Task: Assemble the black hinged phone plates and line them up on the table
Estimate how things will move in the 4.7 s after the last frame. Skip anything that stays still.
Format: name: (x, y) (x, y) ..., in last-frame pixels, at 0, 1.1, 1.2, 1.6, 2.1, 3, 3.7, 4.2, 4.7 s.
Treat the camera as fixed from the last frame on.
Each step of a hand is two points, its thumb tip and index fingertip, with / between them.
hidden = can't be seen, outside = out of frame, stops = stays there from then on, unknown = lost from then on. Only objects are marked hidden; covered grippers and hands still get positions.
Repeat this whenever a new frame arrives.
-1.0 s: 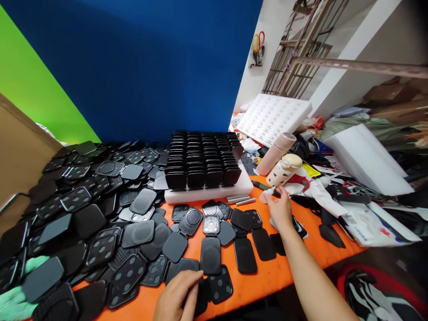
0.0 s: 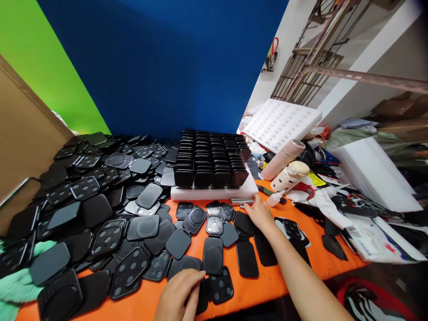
small silver metal tool: (243, 206) (246, 214) (240, 226) (227, 240) hidden hidden (207, 263) (212, 270) (208, 269)
black hinged phone plate with dotted panel: (213, 246) (215, 241) (214, 248) (206, 254) (209, 272) (202, 272) (202, 283) (205, 282) (199, 282)
left hand: (198, 288)/(207, 277) (217, 240)/(216, 226) (210, 237)/(217, 231) (214, 260)/(213, 237) (202, 306)/(213, 253) (202, 300)/(202, 253) (201, 313)/(203, 259) (194, 316)/(203, 262) (206, 310)/(208, 264)
right hand: (247, 204)/(252, 198) (246, 215)/(240, 215) (242, 224)/(232, 227) (227, 241)/(220, 244) (216, 272)/(215, 281) (206, 283)/(206, 296) (209, 260)/(211, 284) (206, 273)/(211, 287) (209, 261)/(208, 283)

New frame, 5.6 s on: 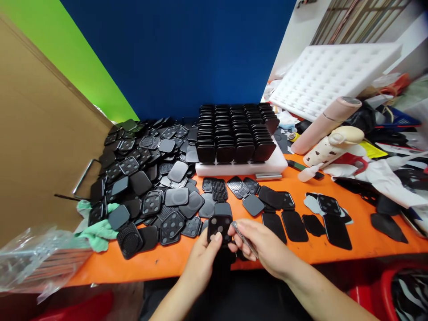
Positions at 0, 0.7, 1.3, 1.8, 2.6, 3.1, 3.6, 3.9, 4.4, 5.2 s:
small silver metal tool: (243, 239) (243, 258) (234, 264) (243, 254) (258, 219) (257, 215) (256, 212) (248, 203) (235, 201) (258, 209)
black hinged phone plate with dotted panel: (220, 235) (230, 260) (217, 257) (213, 261) (235, 229) (237, 220) (238, 215) (234, 205) (218, 201) (218, 201)
black hinged phone plate with ribbed panel: (221, 199) (221, 199) (221, 199) (221, 199) (221, 199) (221, 199) (216, 198) (205, 190) (191, 192) (209, 203)
black hinged phone plate with dotted panel: (207, 200) (207, 200) (207, 200) (207, 200) (207, 200) (207, 200) (207, 188) (207, 204) (205, 202) (242, 204)
left hand: (224, 235)/(229, 226) (220, 268)/(237, 244) (219, 259)/(227, 245) (221, 260)/(226, 247) (189, 198)/(193, 186) (191, 191)/(195, 183) (222, 207)/(210, 183) (205, 192)/(196, 177) (196, 195)/(196, 190) (223, 224)/(205, 193)
right hand: (235, 221)/(230, 237) (234, 239)/(239, 256) (225, 246)/(227, 259) (233, 241)/(238, 257) (247, 218)/(248, 226) (247, 212)/(248, 222) (247, 210)/(247, 218) (240, 201)/(241, 209) (228, 201)/(225, 205) (249, 206)/(249, 211)

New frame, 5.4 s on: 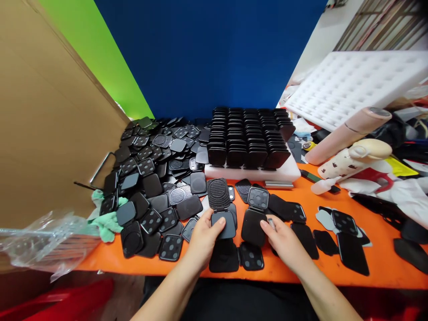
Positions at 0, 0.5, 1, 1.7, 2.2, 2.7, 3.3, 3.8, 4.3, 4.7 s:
small silver metal tool: (271, 222) (275, 218) (266, 209) (255, 273) hidden hidden (248, 248) hidden hidden hidden
black hinged phone plate with ribbed panel: (221, 210) (231, 220) (239, 230) (234, 238) (239, 227) (239, 237) (241, 236) (242, 245) (240, 246) (240, 249)
left hand: (229, 219)/(226, 203) (238, 228)/(237, 214) (220, 219)/(252, 239) (233, 238)/(237, 215) (235, 250)/(242, 216) (232, 262)/(237, 224) (234, 265)/(240, 227) (229, 278)/(245, 237) (231, 285)/(239, 238) (236, 278)/(242, 243)
right hand: (261, 221)/(260, 224) (267, 217)/(264, 218) (259, 204)/(262, 214) (245, 278)/(235, 258) (248, 225)/(243, 229) (239, 234)/(240, 245) (240, 247)/(243, 258) (245, 241)/(247, 259) (246, 240)/(246, 257) (241, 244)/(245, 260)

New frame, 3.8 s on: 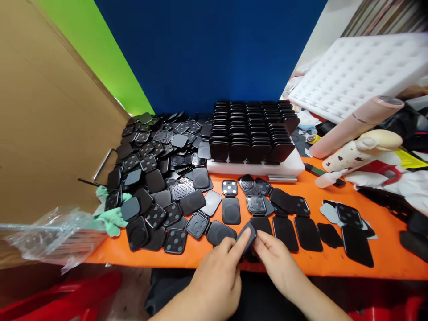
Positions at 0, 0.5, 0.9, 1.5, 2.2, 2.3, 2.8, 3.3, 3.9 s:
small silver metal tool: hidden hidden hidden hidden (239, 249) (241, 251) (241, 232) (245, 234) (250, 236)
black hinged phone plate with ribbed panel: (246, 238) (243, 239) (244, 242) (238, 238) (234, 237) (235, 238) (238, 242) stops
left hand: (233, 270)/(249, 230) (235, 276)/(242, 231) (240, 269)/(246, 236) (234, 254)/(239, 223) (230, 252)/(233, 221) (234, 252)/(235, 223) (243, 258)/(242, 228) (250, 259)/(247, 229) (246, 256)/(243, 225)
right hand: (249, 234)/(251, 251) (249, 233)/(250, 250) (244, 237)/(249, 253) (242, 238)/(240, 253) (234, 249)/(237, 259) (233, 248)/(237, 259) (245, 232)/(245, 248) (249, 236)/(245, 247) (249, 240)/(245, 248)

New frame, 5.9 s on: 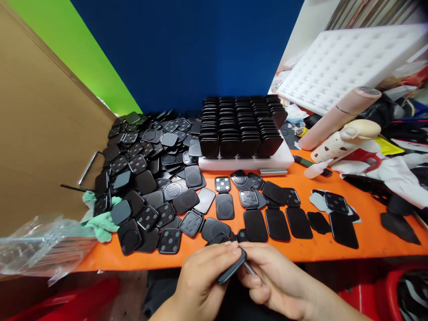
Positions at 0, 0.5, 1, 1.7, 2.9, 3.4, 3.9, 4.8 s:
small silver metal tool: (250, 268) (254, 262) (248, 236) hidden hidden (282, 219) (268, 218) (254, 223)
black hinged phone plate with ribbed panel: (231, 266) (236, 260) (226, 238) (247, 233) (289, 220) (248, 216) (226, 211) (222, 210)
black hinged phone plate with dotted panel: (253, 216) (253, 216) (253, 216) (266, 218) (236, 197) stops
left hand: (226, 266)/(243, 252) (232, 261)/(249, 249) (226, 234)/(232, 224) (248, 204)/(248, 203) (269, 215)/(275, 211) (234, 201)/(262, 214) (215, 201)/(237, 205) (213, 201)/(233, 202)
right hand: (235, 244)/(233, 254) (239, 231)/(239, 250) (243, 222)/(245, 239) (258, 198)/(267, 204) (291, 194)/(291, 203) (275, 198)/(266, 201) (262, 217)/(258, 222) (238, 220)/(236, 226)

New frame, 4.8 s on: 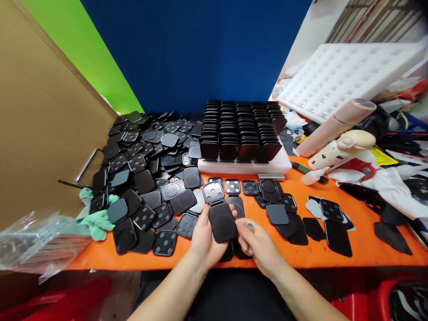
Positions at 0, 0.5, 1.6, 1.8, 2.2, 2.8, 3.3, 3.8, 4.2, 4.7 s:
small silver metal tool: (250, 226) (249, 220) (245, 218) hidden hidden hidden (230, 233) hidden hidden hidden
black hinged phone plate with ribbed panel: (219, 212) (217, 212) (211, 217) (214, 220) (231, 226) (230, 227) (228, 225) (228, 237) (229, 238) (221, 246)
left hand: (210, 203)/(230, 206) (207, 204)/(229, 206) (202, 206)/(222, 206) (204, 208)/(225, 210) (232, 243)/(232, 213) (228, 246)/(230, 213) (226, 247)/(226, 212) (229, 260)/(229, 216) (227, 256)/(230, 222) (217, 251)/(230, 232)
right hand: (235, 223)/(232, 230) (239, 213)/(237, 228) (246, 217)/(239, 221) unknown

